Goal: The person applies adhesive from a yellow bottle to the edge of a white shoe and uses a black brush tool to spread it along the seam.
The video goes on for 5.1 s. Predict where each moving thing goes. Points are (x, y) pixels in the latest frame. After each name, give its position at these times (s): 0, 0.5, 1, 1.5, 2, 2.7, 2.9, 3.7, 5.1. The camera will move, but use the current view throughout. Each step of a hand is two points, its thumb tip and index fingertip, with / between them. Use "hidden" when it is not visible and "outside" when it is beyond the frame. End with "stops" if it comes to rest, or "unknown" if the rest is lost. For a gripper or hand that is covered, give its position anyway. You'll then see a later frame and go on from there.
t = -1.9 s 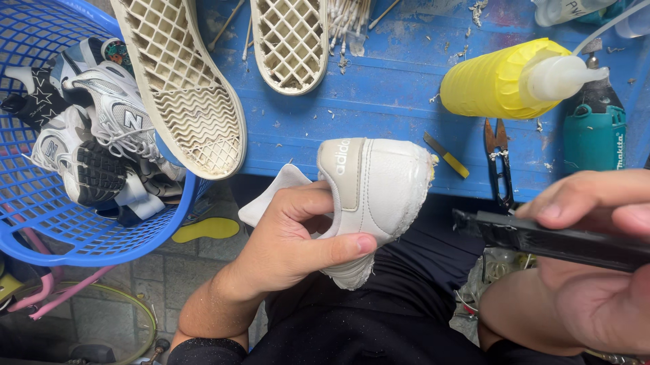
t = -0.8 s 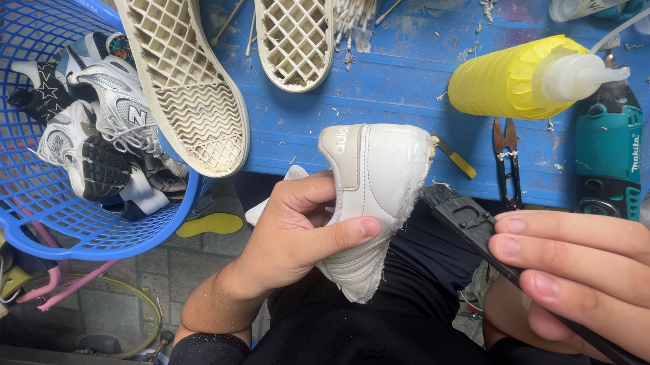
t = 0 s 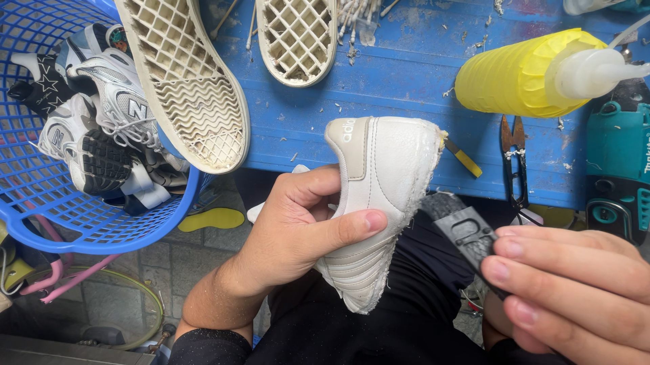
white Adidas shoe upper: (378, 201) (384, 203) (386, 204) (386, 195) (387, 191) (385, 185) (385, 183) (383, 203) (379, 194)
black brush tool: (493, 269) (533, 248) (524, 242) (507, 263) (501, 263) (479, 268) (479, 267) (474, 279) (476, 276)
left hand: (375, 223)/(390, 195) (380, 227)/(395, 202) (384, 228)/(399, 201) (384, 215)/(400, 190) (386, 206)/(402, 183) (380, 196)/(396, 168) (381, 193)/(397, 165) (377, 183)/(390, 154) (371, 167)/(389, 146)
right hand: (508, 311)/(528, 295) (582, 267)/(587, 257) (559, 254)/(575, 251) (558, 305)/(561, 287) (543, 294)/(538, 282) (483, 290)/(501, 280) (485, 289)/(501, 277) (483, 287)/(493, 274) (493, 305)/(505, 283)

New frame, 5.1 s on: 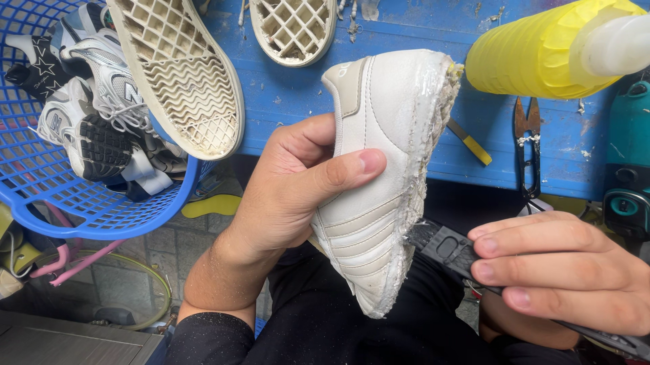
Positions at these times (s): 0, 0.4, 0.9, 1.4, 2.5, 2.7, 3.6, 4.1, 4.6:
white Adidas shoe upper: (381, 188) (379, 185) (380, 185) (382, 182) (378, 178) (378, 179) (377, 176) (371, 182) (355, 185)
black brush tool: (485, 276) (486, 276) (486, 275) (477, 275) (482, 294) (472, 306) (485, 296) (559, 281) (576, 233)
left hand: (372, 159)/(392, 135) (369, 157)/(392, 135) (372, 153)/(390, 133) (368, 154)/(390, 132) (365, 146)/(388, 125) (365, 148)/(388, 127) (365, 143)/(388, 122) (346, 138)/(378, 134) (320, 202)/(360, 138)
right hand: (503, 307)/(517, 284) (500, 306)/(515, 291) (495, 302)/(514, 284) (482, 299)/(503, 286) (498, 322)/(510, 307) (500, 333)/(508, 319) (519, 338)/(541, 323) (630, 310)/(604, 285) outside

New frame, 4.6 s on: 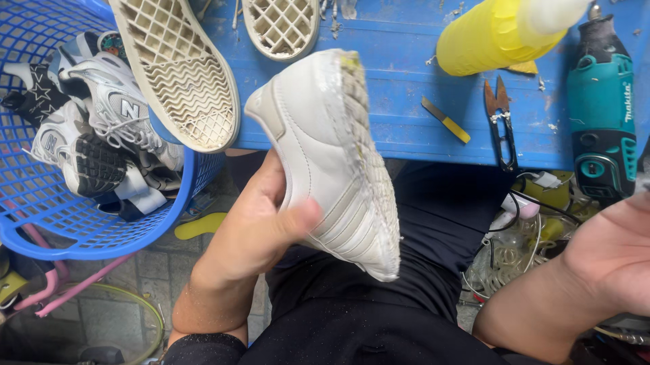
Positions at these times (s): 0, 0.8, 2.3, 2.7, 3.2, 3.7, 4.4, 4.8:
white Adidas shoe upper: (335, 177) (317, 162) (324, 140) (328, 142) (324, 138) (305, 136) (299, 132) (291, 125)
black brush tool: (530, 210) (542, 141) hidden hidden hidden hidden hidden hidden
yellow adhesive bottle: (503, 35) (503, 35) (565, 205) (558, 214) (556, 220) (562, 244) (568, 255) (566, 254)
left hand: (305, 190)/(337, 139) (325, 240)/(324, 174) (355, 243)/(372, 213) (357, 244)/(372, 225) (354, 240)/(371, 212) (349, 240)/(364, 197) (352, 233)/(362, 192) (342, 223)/(352, 167)
right hand: outside (567, 135)/(538, 136) outside/(620, 148) (642, 282)/(622, 166) (617, 292)/(626, 176) (608, 305)/(642, 192) (621, 311)/(634, 197) (623, 299)/(635, 208)

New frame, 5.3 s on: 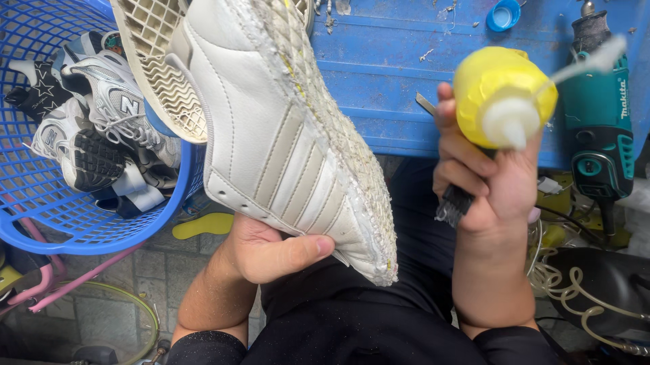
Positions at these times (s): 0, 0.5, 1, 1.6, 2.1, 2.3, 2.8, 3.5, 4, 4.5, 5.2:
white Adidas shoe upper: (286, 142) (294, 142) (318, 150) (320, 136) (314, 128) (314, 124) (308, 117) (293, 114) (284, 114) (276, 114) (266, 156)
black brush tool: (459, 198) (472, 123) (532, 246) (509, 274) (516, 289) (503, 292) (495, 298) (489, 302) (506, 304) (500, 303) (521, 311)
yellow adhesive bottle: (505, 99) (491, 43) (479, 45) stops
left hand: (321, 244)/(330, 186) (331, 246)/(345, 208) (352, 243)/(362, 207) (365, 230)/(374, 198) (362, 215)/(367, 178) (366, 214)/(372, 175) (367, 205)/(372, 180) (360, 197)/(368, 176) (355, 199)/(365, 172) (349, 190)/(351, 160) (317, 238)/(317, 172)
right hand: (547, 99)/(454, 102) (524, 59)/(426, 73) (576, 259)/(583, 201) (484, 278)/(528, 245) (523, 311)/(500, 272) (487, 283)/(498, 269) (484, 303)/(504, 284) (482, 289)/(510, 291) (523, 289)/(533, 286) (515, 299)/(521, 290) (564, 322)/(539, 299)

